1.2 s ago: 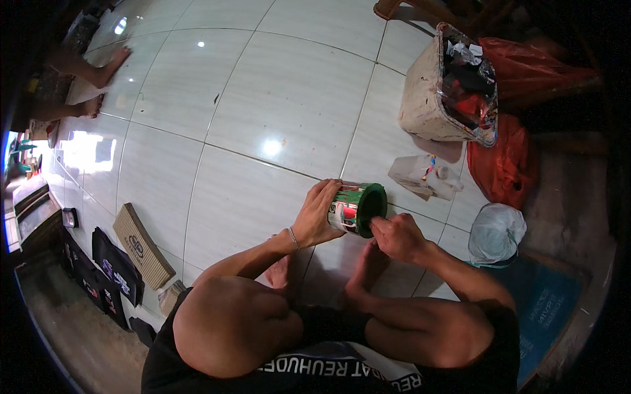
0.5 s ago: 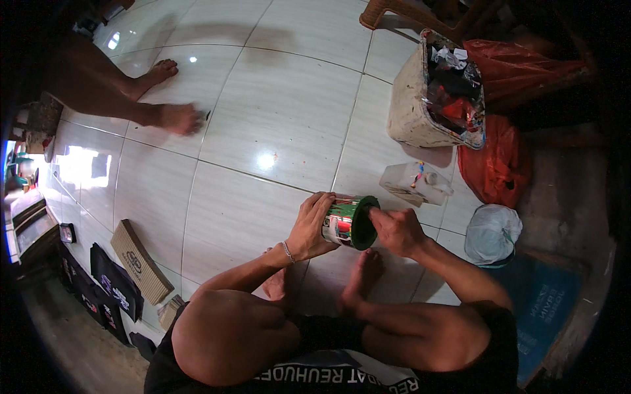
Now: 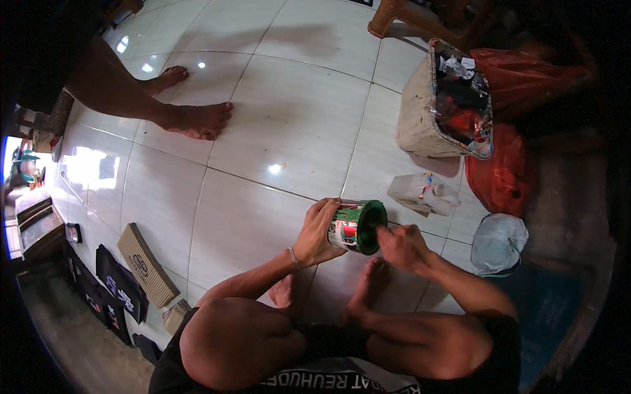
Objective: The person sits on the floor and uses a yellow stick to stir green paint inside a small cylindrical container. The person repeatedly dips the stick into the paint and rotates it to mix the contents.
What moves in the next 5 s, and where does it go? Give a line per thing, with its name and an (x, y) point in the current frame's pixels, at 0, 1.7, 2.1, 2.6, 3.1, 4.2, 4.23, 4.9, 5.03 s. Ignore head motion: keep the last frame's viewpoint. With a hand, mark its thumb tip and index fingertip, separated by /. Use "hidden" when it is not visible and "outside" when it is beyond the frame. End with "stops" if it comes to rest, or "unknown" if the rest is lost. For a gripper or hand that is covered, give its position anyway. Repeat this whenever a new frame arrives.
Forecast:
green paint container: (357, 226) (355, 225) (354, 222) (355, 223) (354, 218) (337, 190) (338, 190) (349, 205) (348, 204)
yellow stirring spoon: hidden (366, 231) (367, 228) (368, 229) (370, 224) (388, 187) (388, 187) (353, 196) (349, 215)
left hand: (343, 244)/(339, 200) (344, 245)/(338, 200) (344, 243)/(336, 196) (342, 242)/(337, 197) (343, 236)/(337, 190) (342, 218)/(312, 166) (342, 217)/(312, 166) (346, 223)/(327, 172) (345, 223)/(322, 171)
right hand: (377, 236)/(383, 239) (374, 240)/(379, 244) (372, 237)/(375, 236) (374, 236)/(379, 235) (379, 220)/(383, 230) (442, 214)/(442, 202) (442, 215)/(442, 202) (370, 231)/(363, 212) (366, 240)/(362, 230)

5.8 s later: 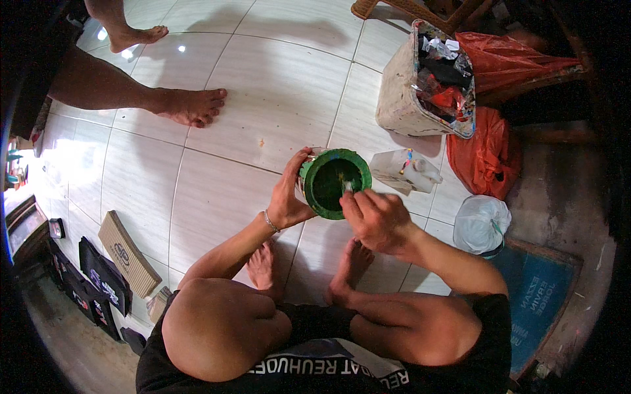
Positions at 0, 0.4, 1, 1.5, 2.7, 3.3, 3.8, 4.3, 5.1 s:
green paint container: (333, 182) (331, 178) (322, 163) (322, 152) (330, 176) (330, 178) (329, 183) (335, 186) (333, 189)
yellow stirring spoon: (343, 180) (352, 179) (355, 167) (381, 138) (330, 176) (333, 184) (341, 172) (346, 181) (341, 178)
left hand: (327, 204)/(306, 152) (325, 198)/(309, 152) (321, 187)/(291, 140) (328, 186)/(295, 131) (327, 203)/(304, 147) (325, 202)/(304, 147) (327, 205)/(307, 153) (328, 209)/(312, 157) (327, 214)/(312, 162)
right hand: (347, 207)/(348, 200) (360, 181)/(365, 185) (391, 165)/(385, 174) (446, 148)/(434, 153) (343, 206)/(343, 199) (343, 189)/(348, 190) (343, 183)/(348, 184) (350, 199)/(357, 200) (350, 190)/(354, 188)

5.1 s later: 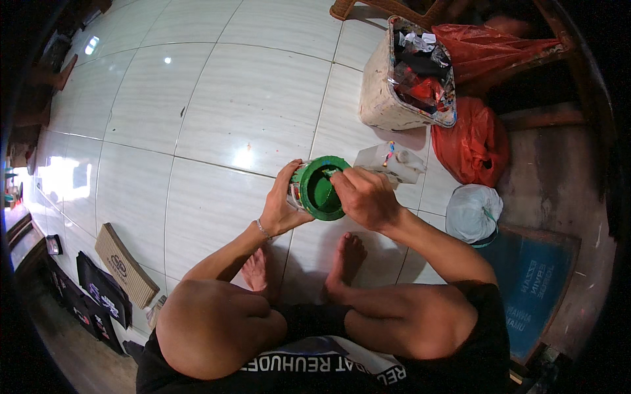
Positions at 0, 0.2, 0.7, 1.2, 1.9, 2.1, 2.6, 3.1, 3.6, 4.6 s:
yellow stirring spoon: (327, 174) (331, 196) (328, 189) (324, 183) (322, 187) (333, 192) (334, 193) (330, 184) (327, 175) (332, 182)
right hand: (337, 186)/(341, 183) (338, 208)/(340, 208) (328, 209)/(332, 208) (334, 193)/(337, 193) (332, 196)/(335, 197) (338, 201)/(342, 202) (341, 191)/(344, 194) (332, 190)/(334, 188) (336, 196)/(339, 190) (342, 187)/(350, 189)

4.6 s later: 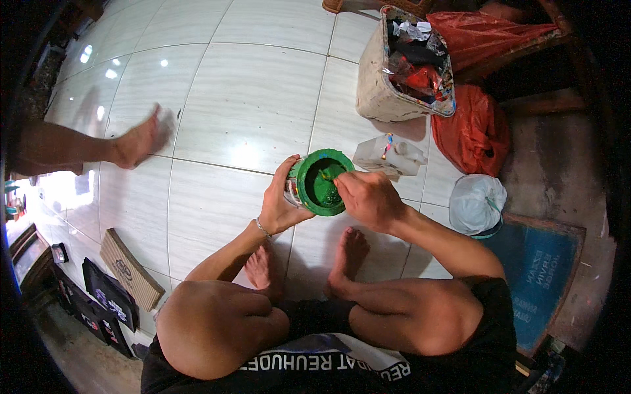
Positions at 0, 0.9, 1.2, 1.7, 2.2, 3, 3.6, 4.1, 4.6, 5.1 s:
yellow stirring spoon: (327, 177) (340, 172) (340, 170) (340, 170) (339, 171) (337, 177) (344, 184) stops
right hand: (338, 182)/(345, 184) (348, 171)/(353, 173) (349, 177)/(353, 179) (347, 175)/(352, 179) (344, 178)/(349, 181) (343, 178)/(350, 180) (346, 187)/(353, 187) stops

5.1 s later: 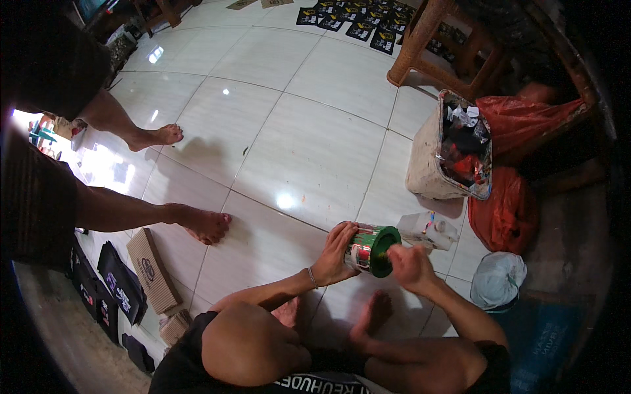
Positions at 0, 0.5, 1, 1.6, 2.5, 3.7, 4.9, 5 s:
green paint container: (373, 248) (371, 249) (372, 250) (373, 251) (375, 252) (365, 244) (360, 202) (360, 203)
yellow stirring spoon: (385, 253) (387, 249) (389, 243) (390, 252) hidden (384, 235) (398, 211) (400, 207)
right hand: (391, 253)/(393, 258) (394, 250)/(398, 253) (394, 249)/(397, 253) (392, 256)/(396, 259) (390, 261)/(394, 264) (394, 256)/(398, 249) (436, 218)/(425, 225) (443, 215)/(432, 223)

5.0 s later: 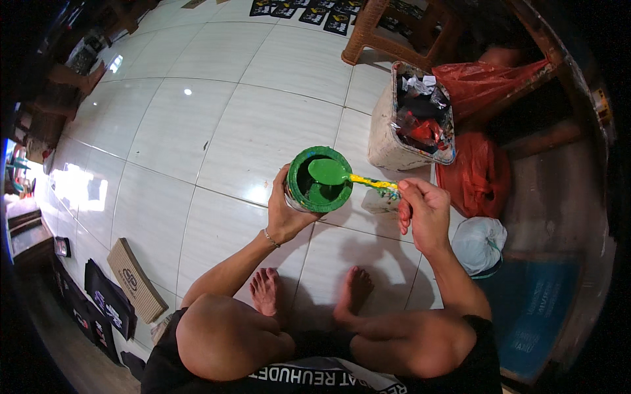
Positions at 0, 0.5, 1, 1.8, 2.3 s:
green paint container: (318, 181) (320, 178) (321, 181) (325, 196) (348, 218)
yellow stirring spoon: (356, 178) (365, 164) (368, 161) (328, 193) (364, 223)
left hand: (326, 210)/(290, 163) (328, 210)/(292, 162) (330, 210)/(292, 162) (324, 218)/(298, 170) (342, 271)/(295, 170)
right hand: (402, 181)/(392, 191) (420, 176)/(409, 179) (428, 183)/(419, 179) (346, 219)/(340, 207) (384, 275)/(397, 239)

